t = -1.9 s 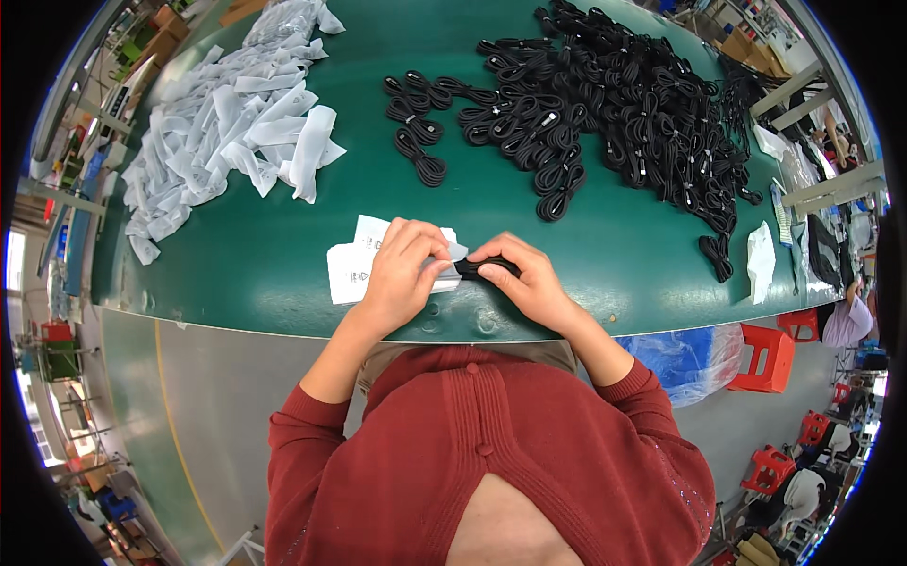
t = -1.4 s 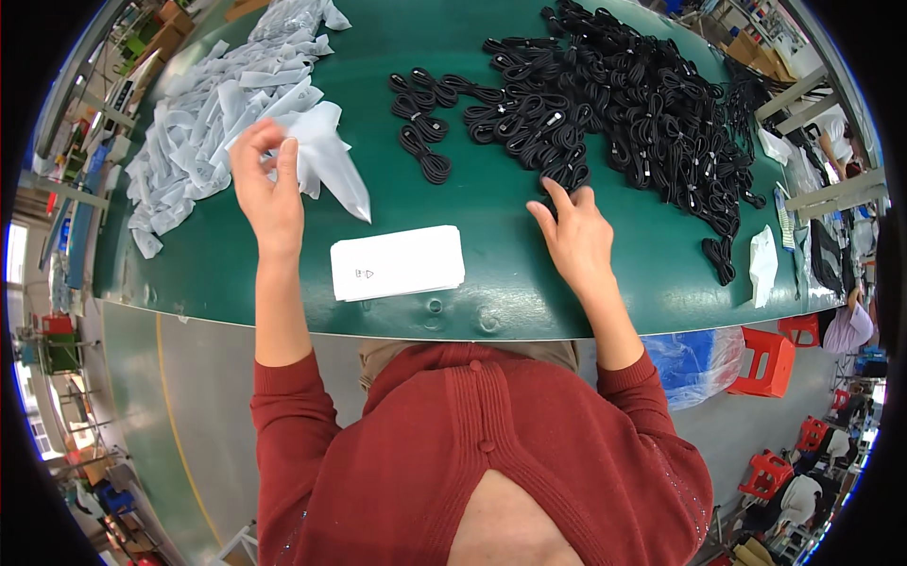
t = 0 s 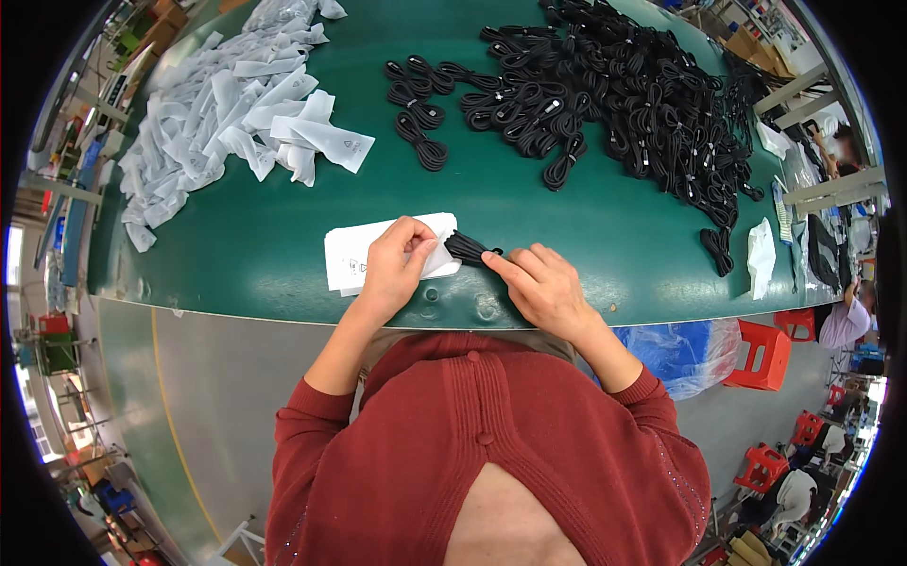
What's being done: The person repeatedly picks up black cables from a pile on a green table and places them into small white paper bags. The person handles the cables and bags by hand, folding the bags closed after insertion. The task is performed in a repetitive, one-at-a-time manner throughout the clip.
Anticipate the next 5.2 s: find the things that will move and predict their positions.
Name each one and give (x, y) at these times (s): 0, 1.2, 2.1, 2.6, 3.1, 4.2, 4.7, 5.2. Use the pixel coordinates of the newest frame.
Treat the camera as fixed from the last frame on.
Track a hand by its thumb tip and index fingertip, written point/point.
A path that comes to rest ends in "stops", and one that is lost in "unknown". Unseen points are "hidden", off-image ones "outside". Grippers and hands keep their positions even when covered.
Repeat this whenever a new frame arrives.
coiled black cable: (473, 253) (441, 263) hidden hidden hidden hidden hidden hidden
coiled black cable: (421, 141) (421, 141) (419, 139) (474, 209) (487, 267) hidden hidden hidden
coiled black cable: (563, 163) (563, 163) (563, 163) (563, 163) (563, 163) (569, 186) (488, 239) (488, 271)
small white bag: (394, 255) (398, 255) (334, 110) stops
small white bag: hidden hidden (396, 251) (394, 253) (395, 258) (302, 157) stops
small white bag: hidden hidden hidden hidden hidden (393, 253) (392, 252) (414, 243)
left hand: (430, 243)/(427, 241) (421, 227)/(416, 230) (382, 204)/(377, 182) (434, 248)/(430, 244) (438, 255)/(436, 251) (450, 259)/(445, 245) (437, 251)/(434, 244) (443, 266)/(444, 261)
right hand: (513, 276)/(489, 256) (455, 264)/(464, 245) (432, 162)/(434, 139) (506, 212)/(489, 203) (501, 252)/(478, 259) (572, 201)/(579, 187) (503, 248)/(493, 225) (490, 251)/(480, 256)

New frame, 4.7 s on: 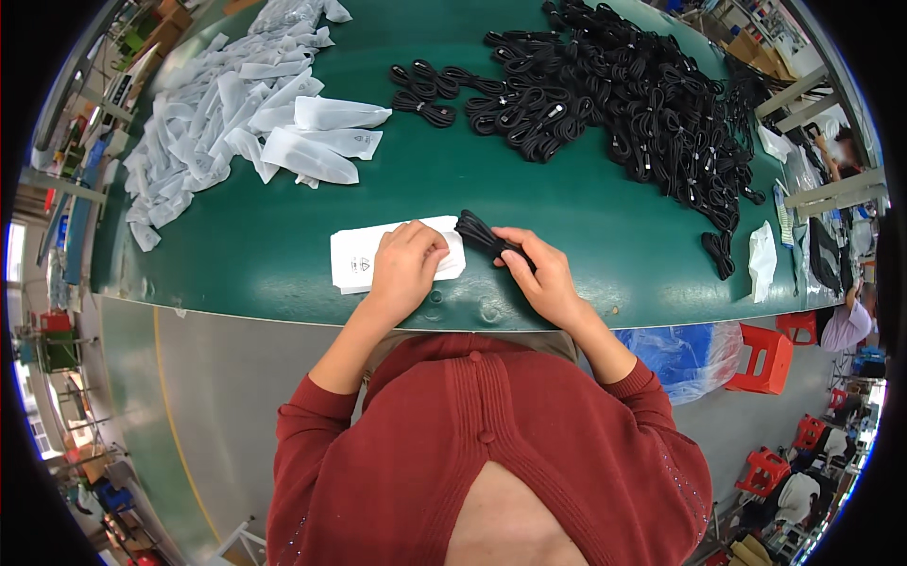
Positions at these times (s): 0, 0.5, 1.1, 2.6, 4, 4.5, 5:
coiled black cable: (492, 242) (492, 273) hidden hidden hidden hidden hidden
coiled black cable: hidden hidden hidden hidden (529, 211) (491, 256) (472, 262)
small white bag: (397, 255) (419, 245) (419, 217) (337, 145) stops
small white bag: hidden hidden hidden (409, 255) (296, 216) stops
small white bag: hidden hidden hidden hidden (396, 252) (398, 252) (403, 232)
left hand: (442, 253)/(438, 247) (448, 268)/(448, 263) (402, 198)/(397, 196) (444, 262)/(441, 257) (441, 255)/(436, 252) stops
right hand: (506, 251)/(497, 229) (494, 254)/(484, 259) (480, 219)/(471, 199) (490, 274)/(481, 258) (546, 233)/(540, 206) (510, 266)/(495, 246) (494, 277)/(476, 254)

